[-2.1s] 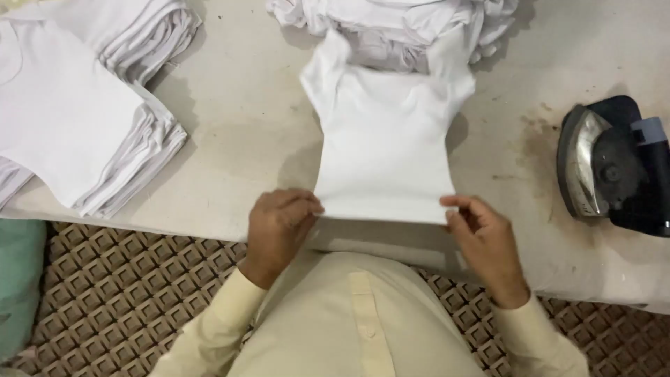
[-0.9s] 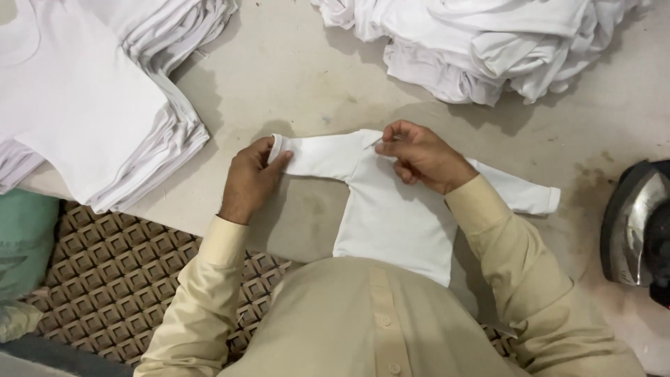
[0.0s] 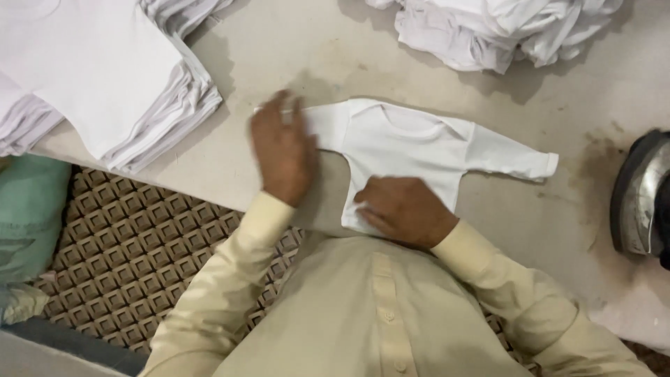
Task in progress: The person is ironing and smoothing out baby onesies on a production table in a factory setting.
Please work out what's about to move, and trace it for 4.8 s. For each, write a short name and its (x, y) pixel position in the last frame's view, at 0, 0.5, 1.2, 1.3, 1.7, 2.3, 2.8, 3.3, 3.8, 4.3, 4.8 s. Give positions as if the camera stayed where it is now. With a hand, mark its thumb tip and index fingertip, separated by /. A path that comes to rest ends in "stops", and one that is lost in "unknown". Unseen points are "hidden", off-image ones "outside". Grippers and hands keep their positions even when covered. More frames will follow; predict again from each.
white long-sleeved baby shirt: (403, 162) (405, 172) (411, 180) (410, 178) (413, 171) (402, 163) (398, 165) (398, 165) (391, 169) (397, 179) (395, 181)
black and silver steam iron: (647, 197) (647, 197) (647, 197) (647, 197) (647, 197) (647, 197) (647, 197) (632, 193) (478, 136) (414, 128) (324, 128)
left hand: (312, 138)/(298, 99) (393, 236)/(400, 189) (430, 143)/(425, 126) (438, 136)/(424, 132) (435, 121)/(427, 109) (481, 160)/(472, 120) (481, 164)/(466, 121) (475, 166)/(468, 121) (444, 241)/(436, 237) (261, 124)/(243, 116) (253, 137)/(245, 115)
right hand: (359, 210)/(359, 203) (399, 240)/(404, 224) (554, 156)/(576, 138) (542, 157)/(561, 137) (547, 165)/(553, 144) (541, 161)/(553, 137) (510, 161)/(545, 132) (642, 196)/outside (462, 110)/(484, 104) (395, 125)/(407, 103) (306, 132)/(314, 112)

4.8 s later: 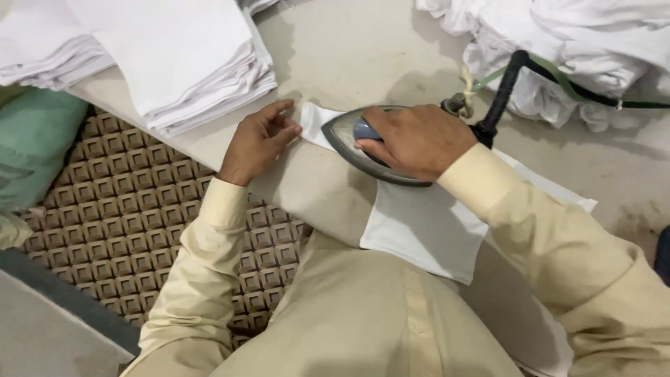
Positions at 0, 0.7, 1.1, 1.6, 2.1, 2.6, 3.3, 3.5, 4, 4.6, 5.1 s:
white long-sleeved baby shirt: (427, 207) (434, 200) (434, 200) (434, 200) (429, 204) (285, 169) (155, 10) stops
white long-sleeved baby shirt: hidden hidden hidden hidden hidden hidden hidden outside (637, 2) (464, 228) (422, 226)
black and silver steam iron: (385, 143) (423, 202) (410, 255) (513, 306) (590, 295) outside stops
left hand: (297, 130)/(293, 105) (304, 128)/(281, 115) (305, 133)/(285, 114) (301, 129)/(282, 115) (319, 110)/(289, 106) (22, 115)/(18, 120) (70, 49)/(58, 30) (99, 57)/(81, 38) (226, 163)/(216, 140) (417, 224)/(417, 220) (331, 229)/(338, 219)
right hand: (362, 142)/(371, 122) (425, 182)/(455, 171) (394, 268)/(404, 248) (541, 292)/(541, 291) unknown

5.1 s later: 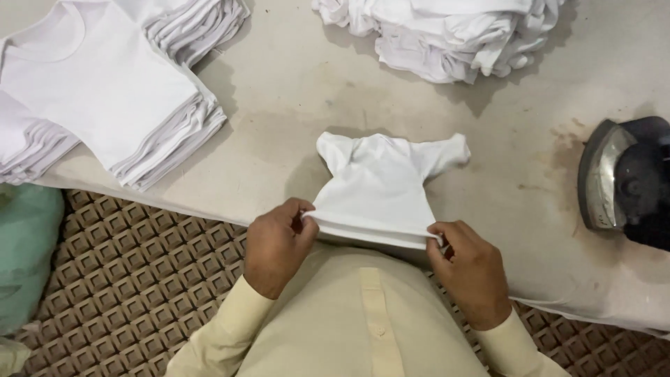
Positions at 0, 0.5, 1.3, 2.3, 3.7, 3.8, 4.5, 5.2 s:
white long-sleeved baby shirt: (377, 186) (458, 71) (409, 162) (392, 174) (405, 181) (403, 179) (405, 179) (405, 171)
left hand: (306, 220)/(311, 211) (313, 112)/(325, 89) (346, 213)/(355, 203) (273, 129)/(261, 133) (391, 152)/(374, 107) (390, 175)/(375, 126) (427, 142)/(430, 130) (429, 124)/(422, 123)
right hand: (434, 240)/(431, 232) (575, 121)/(580, 147) (465, 232)/(455, 219) (378, 139)/(369, 126) (340, 244)/(353, 240) (353, 243)/(354, 228) (539, 158)/(562, 141) (533, 158)/(536, 141)

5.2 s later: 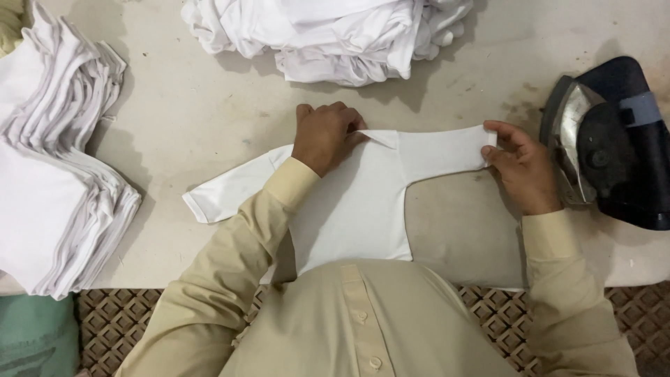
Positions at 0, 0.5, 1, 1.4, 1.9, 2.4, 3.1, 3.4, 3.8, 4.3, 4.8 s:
white long-sleeved baby shirt: (351, 194) (341, 194) (340, 202) (340, 202) (340, 202) (336, 211) stops
black and silver steam iron: (605, 152) (605, 152) (605, 152) (578, 153) (398, 171) (317, 170) (174, 239) (250, 274) (274, 251) (388, 276) (592, 178)
left hand: (364, 135)/(357, 136) (405, 179)/(390, 134) (412, 184)/(391, 134) (410, 187)/(388, 135) (245, 195)/(210, 175) (197, 216)/(181, 196) (146, 237)/(133, 230) (183, 224)/(143, 223) (187, 223)/(148, 218) (187, 226)/(151, 219) (180, 226)/(151, 219)
right hand: (484, 149)/(485, 127) (464, 160)/(480, 134) (453, 164)/(475, 125) (584, 144)/(613, 120) (383, 164)/(392, 144) (306, 175)/(306, 148) (149, 237)/(159, 210) (251, 267)/(258, 232) (263, 217)/(281, 186) (403, 237)/(424, 214) (644, 101)/(644, 167)

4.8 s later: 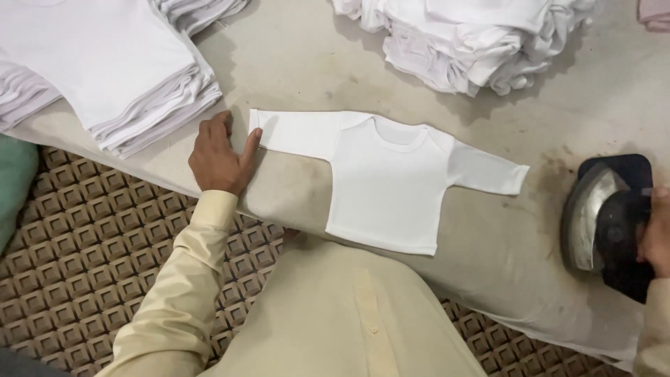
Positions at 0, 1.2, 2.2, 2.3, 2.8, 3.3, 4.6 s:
white long-sleeved baby shirt: hidden hidden outside outside (392, 167) (385, 182) (387, 187)
black and silver steam iron: (612, 228) hidden (621, 216) stops
left hand: (257, 131)/(228, 117) outside (241, 157)/(236, 139) (280, 154)/(281, 140) (340, 208)/(349, 200) (339, 221)/(329, 221) (319, 214)/(317, 208)
right hand: (660, 189)/(645, 244) outside outside outside (411, 226)/(400, 216) (411, 253)/(399, 253) (440, 254)/(447, 244)

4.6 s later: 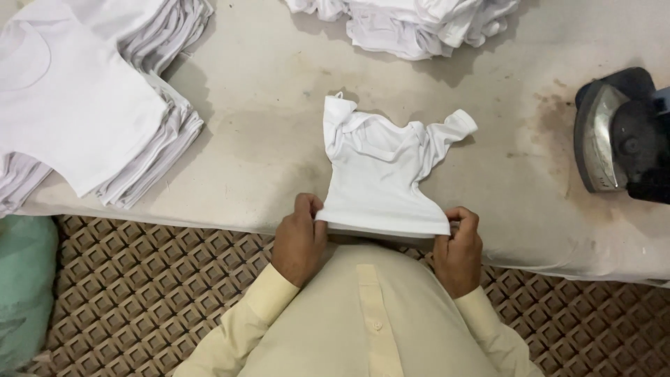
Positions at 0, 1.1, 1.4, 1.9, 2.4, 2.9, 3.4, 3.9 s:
white long-sleeved baby shirt: (379, 173) (414, 75) (388, 160) (392, 164) (383, 168) (378, 159) (375, 156) (383, 165)
left hand: (320, 216)/(317, 210) (331, 149)/(342, 133) (334, 235)/(336, 211) (278, 95)/(268, 100) (273, 130)/(268, 133) (269, 133)/(249, 123) (286, 146)/(264, 110) (373, 181)/(356, 134)
right hand: (448, 224)/(453, 212) (483, 152)/(471, 138) (439, 238)/(429, 216) (515, 118)/(528, 95) (361, 118)/(353, 103) (354, 134)/(355, 130) (351, 178)/(349, 168) (359, 228)/(356, 210)

